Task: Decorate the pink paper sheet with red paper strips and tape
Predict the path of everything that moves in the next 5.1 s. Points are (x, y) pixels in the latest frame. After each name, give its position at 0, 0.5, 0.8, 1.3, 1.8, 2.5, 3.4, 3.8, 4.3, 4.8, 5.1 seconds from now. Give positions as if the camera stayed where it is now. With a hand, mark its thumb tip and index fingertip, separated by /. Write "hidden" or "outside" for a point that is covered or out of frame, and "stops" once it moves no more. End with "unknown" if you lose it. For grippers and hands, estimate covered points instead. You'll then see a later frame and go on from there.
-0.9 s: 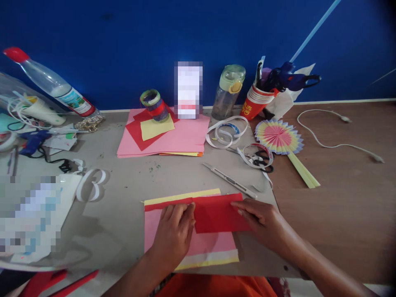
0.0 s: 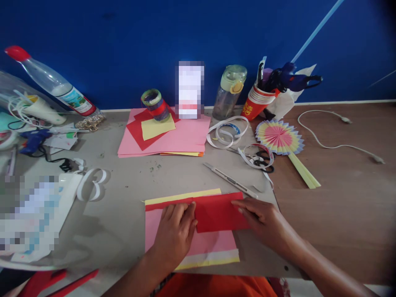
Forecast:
left hand: (193, 219)/(196, 205) (193, 219)/(196, 205) (193, 219)/(197, 204) (193, 219)/(196, 203) (191, 218)/(195, 203) (191, 218)/(196, 203) (191, 218)/(195, 202) (192, 219)/(195, 202) (188, 219)/(195, 205) (191, 225)/(201, 214) (189, 224)/(204, 214)
right hand: (243, 208)/(231, 205) (241, 207)/(229, 204) (242, 207)/(230, 204) (243, 207)/(230, 204) (242, 207)/(230, 204) (248, 206)/(237, 195) (231, 203)/(220, 200) (229, 206)/(216, 199) (244, 216)/(226, 211) (265, 228)/(248, 216) (265, 217)/(244, 204)

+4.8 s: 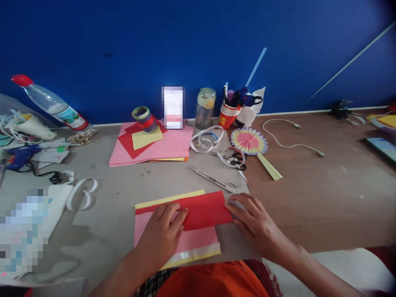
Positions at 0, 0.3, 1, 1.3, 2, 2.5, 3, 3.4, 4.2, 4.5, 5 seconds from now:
pink paper sheet with yellow borders: (182, 235) (182, 235) (176, 232) (176, 239) (178, 242) (178, 245) (179, 246) (179, 246) (180, 247) (180, 248) (178, 241)
left hand: (178, 221)/(187, 211) (177, 220)/(189, 210) (193, 217)/(199, 206) (188, 198)/(191, 187) (192, 198)/(199, 195) (193, 201)/(201, 197) (200, 197)/(202, 201) (202, 193)/(202, 203) (204, 193)/(204, 200) (201, 198)/(202, 201) (188, 198)/(198, 188)
right hand: (240, 216)/(226, 207) (240, 206)/(222, 198) (223, 200)/(218, 184) (220, 195)/(213, 180) (217, 197)/(210, 193) (215, 199)/(206, 192) (213, 199)/(204, 195) (216, 203)/(201, 199) (217, 199)/(208, 187) (215, 197)/(208, 184) (215, 194)/(209, 185)

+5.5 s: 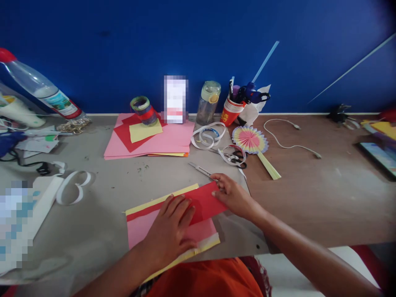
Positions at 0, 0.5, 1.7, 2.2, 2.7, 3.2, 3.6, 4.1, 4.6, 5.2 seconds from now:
pink paper sheet with yellow borders: (172, 233) (172, 237) (166, 232) (166, 229) (164, 236) (168, 241) (169, 246) (170, 243) (178, 235) (207, 229)
red paper rectangle: (202, 203) (201, 193) (196, 196) (196, 194) (194, 203) (195, 204) (196, 208) (194, 204) (183, 188) (182, 193)
silver utility knife: (211, 177) (212, 177) (210, 176) (210, 175) (229, 182) (235, 192) (230, 192) (230, 208) (222, 202) (211, 179)
left hand: (199, 244)/(194, 208) (182, 197)/(185, 201) (174, 208)/(182, 209) (174, 204)/(182, 204) (182, 206)/(185, 191) (176, 193)/(182, 191) (179, 200)/(180, 196) (176, 200)/(179, 194) (169, 197)/(168, 187) (168, 194)/(171, 189)
right hand: (214, 192)/(210, 179) (223, 178)/(219, 174) (220, 180)/(211, 174) (221, 178)/(212, 175) (234, 194)/(233, 193) (237, 208)/(229, 204) (233, 209)/(229, 205) (233, 230)/(226, 222) (220, 223)/(214, 211) (215, 187)/(213, 187)

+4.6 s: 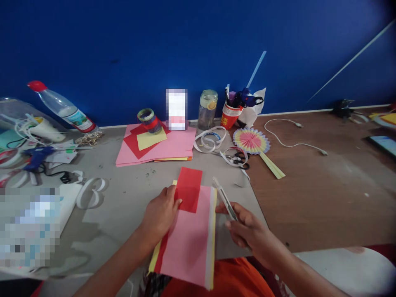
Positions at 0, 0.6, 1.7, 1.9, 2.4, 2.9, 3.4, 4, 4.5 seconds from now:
pink paper sheet with yellow borders: (185, 234) (213, 229) (215, 234) (216, 232) (214, 230) (221, 219) (218, 220) stops
red paper rectangle: (188, 190) (188, 195) (191, 194) (192, 192) (192, 191) (196, 188) stops
silver utility knife: (226, 202) (215, 181) (198, 195) (197, 194) (198, 194) (201, 191) (203, 195) (201, 185) (201, 184)
left hand: (175, 199)/(175, 190) (175, 196)/(177, 191) (174, 182)/(175, 180) (174, 180)/(175, 181) (175, 180)/(175, 184) (176, 180)/(177, 183) stops
right hand: (224, 221)/(219, 211) (219, 188)/(217, 188) (208, 196)/(202, 195) (208, 196)/(200, 193) (209, 195)/(203, 195) (211, 190)/(207, 191) (213, 193)/(209, 195) (208, 183)/(203, 184) (208, 180)/(205, 183)

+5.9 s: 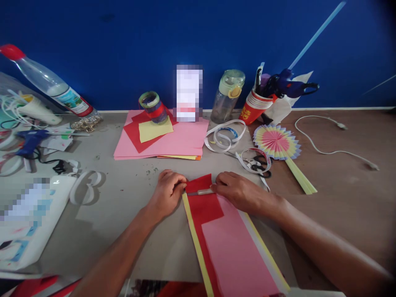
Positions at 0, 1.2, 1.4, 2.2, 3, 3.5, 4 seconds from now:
silver utility knife: (209, 191) (211, 191) (221, 188) (224, 184) (226, 181) stops
left hand: (183, 182)/(184, 186) (184, 188)/(186, 190) (184, 187)/(186, 189) (186, 187)/(189, 191) (186, 189)/(189, 191) (187, 188)/(189, 191) (189, 196)/(195, 199)
right hand: (221, 188)/(215, 192) (222, 191)/(216, 193) (233, 187)/(222, 187) (236, 183)/(228, 185) (238, 180)/(228, 180) stops

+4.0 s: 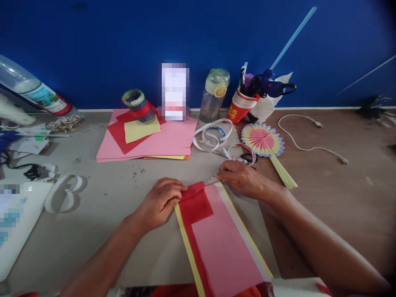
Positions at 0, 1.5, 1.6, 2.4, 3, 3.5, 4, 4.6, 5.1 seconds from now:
pink paper sheet with yellow borders: (217, 239) (218, 239) (218, 239) (218, 239) (217, 239) (212, 243) (210, 243) stops
silver utility knife: (213, 180) (214, 180) (214, 180) (216, 178) (217, 177) (216, 179) (215, 174) (221, 177) (219, 183)
left hand: (177, 197)/(182, 201) (222, 233)/(207, 196) (222, 232)/(206, 196) (227, 233)/(206, 198) (227, 238)/(206, 200) (222, 245)/(207, 201) (220, 249)/(209, 204) (188, 196)/(195, 189) (183, 187)/(192, 184)
right hand: (223, 177)/(218, 180) (223, 178)/(218, 181) (223, 178)/(218, 181) (224, 175)/(217, 177) (226, 174)/(219, 176) (221, 176)/(215, 177) (225, 173)/(217, 173) (232, 176)/(223, 175) (229, 180)/(220, 180)

